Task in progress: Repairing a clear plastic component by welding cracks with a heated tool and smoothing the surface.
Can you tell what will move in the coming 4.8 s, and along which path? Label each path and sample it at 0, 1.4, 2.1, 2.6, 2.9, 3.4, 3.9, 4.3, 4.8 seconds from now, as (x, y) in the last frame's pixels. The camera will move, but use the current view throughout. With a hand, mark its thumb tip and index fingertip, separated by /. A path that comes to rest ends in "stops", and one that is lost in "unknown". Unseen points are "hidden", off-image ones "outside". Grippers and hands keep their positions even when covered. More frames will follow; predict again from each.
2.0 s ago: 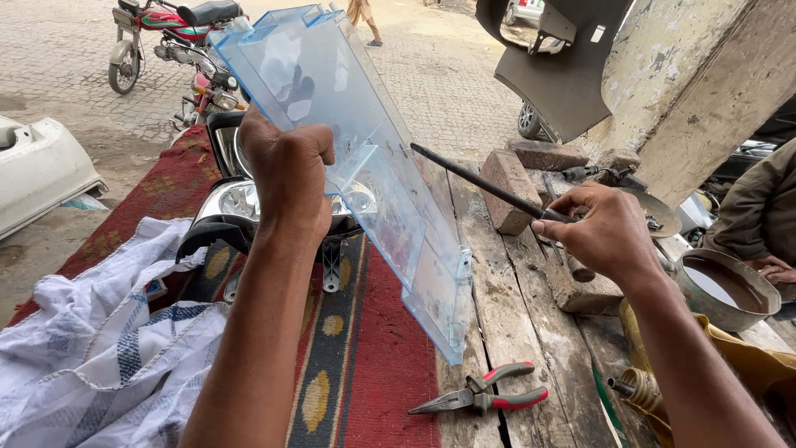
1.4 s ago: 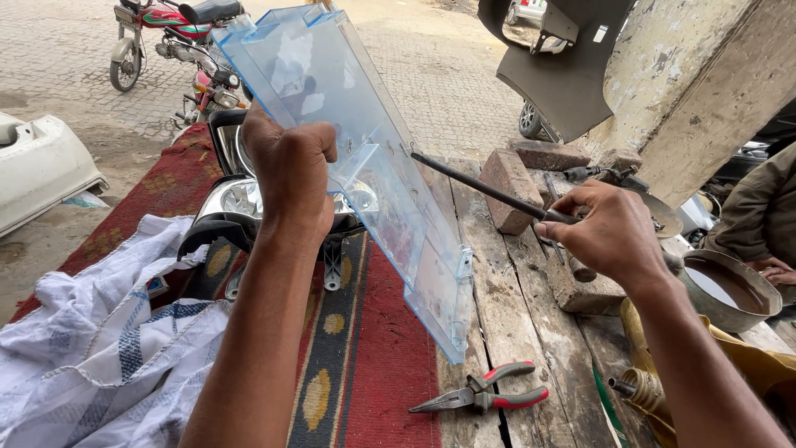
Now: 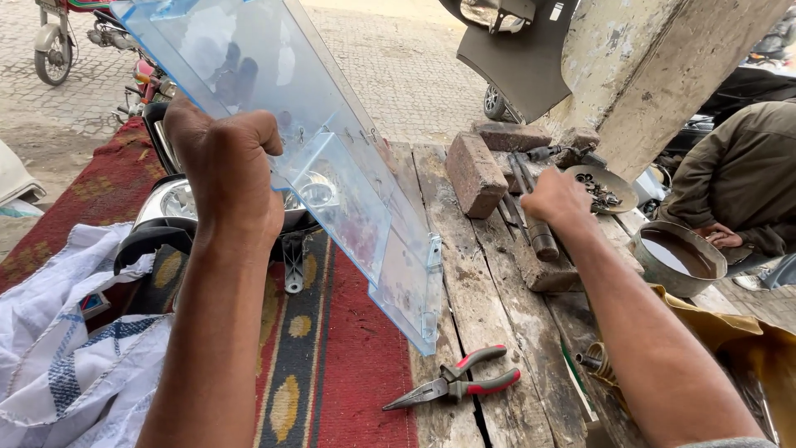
clear blue plastic tray: (317, 156) (306, 170) (297, 183) (297, 181) (293, 177) (291, 175) (290, 179) (297, 177) (284, 181)
dark-handled metal heating rod: (529, 205) (427, 228) (468, 135) (469, 129) (454, 125) (451, 124) (453, 123) (455, 135) (423, 203)
left hand: (276, 140)/(228, 100) (274, 144)/(240, 99) (239, 139)/(215, 79) (227, 145)/(175, 108) (229, 143)/(193, 65) (228, 140)/(182, 84) (227, 139)/(187, 83) (231, 142)/(186, 114) (234, 141)/(192, 80)
right hand: (536, 204)/(537, 202) (426, 239)/(430, 226) (474, 168)/(476, 142) (479, 140)/(473, 121) (464, 133)/(457, 117) (459, 131)/(455, 114) (460, 130)/(457, 115) (469, 161)/(465, 134) (432, 229)/(436, 218)

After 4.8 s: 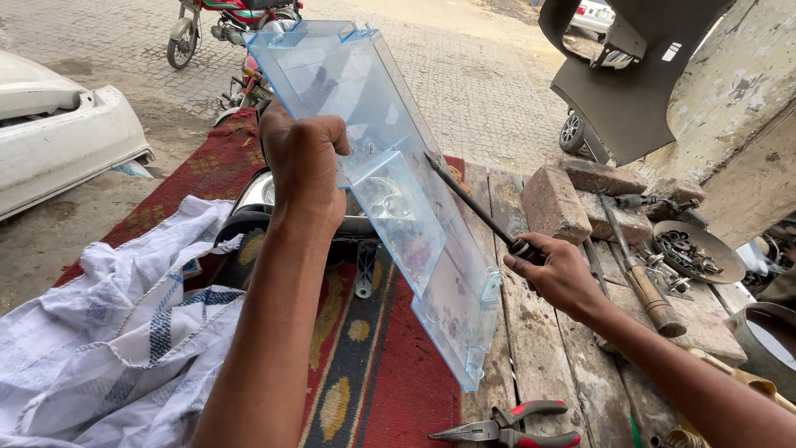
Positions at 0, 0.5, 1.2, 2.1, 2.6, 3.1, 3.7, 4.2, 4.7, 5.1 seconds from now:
left hand: (349, 149)/(324, 89) (350, 150)/(320, 86) (350, 151)/(315, 85) (337, 145)/(301, 102) (353, 145)/(300, 91) stops
right hand: (505, 261)/(510, 251) (491, 269)/(500, 253) (491, 270)/(503, 254) (496, 269)/(504, 255) (493, 271)/(502, 259) (496, 276)/(506, 264) (506, 271)/(515, 257) (495, 273)/(501, 260) (502, 273)/(508, 259) (503, 275)/(510, 261)

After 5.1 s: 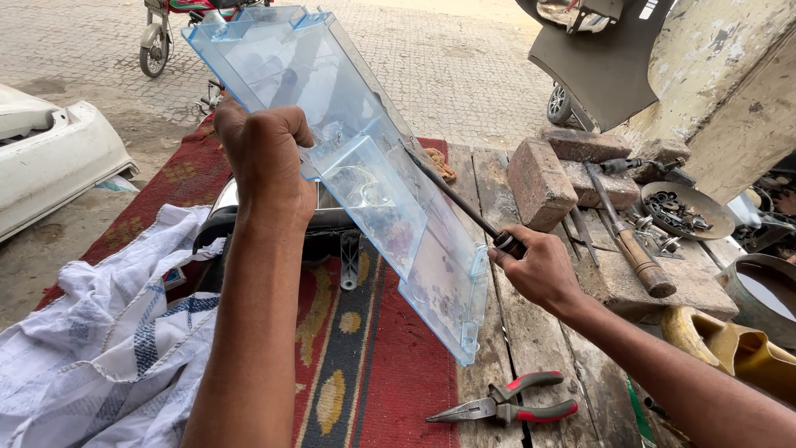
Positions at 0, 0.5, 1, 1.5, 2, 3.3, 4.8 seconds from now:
dark-handled metal heating rod: (483, 224) (480, 224) (472, 220) (472, 222) (468, 221) (470, 223) (600, 215)
left hand: (315, 139)/(263, 85) (317, 138)/(266, 91) (326, 137)/(277, 69) (332, 137)/(284, 63) (332, 138)/(284, 64) (314, 136)/(265, 98) (330, 134)/(298, 79)
right hand: (489, 254)/(495, 239) (486, 253)/(492, 238) (475, 250)/(481, 234) (476, 251)/(484, 233) (469, 249)/(478, 234) (475, 254)/(485, 244) (588, 240)/(599, 241)

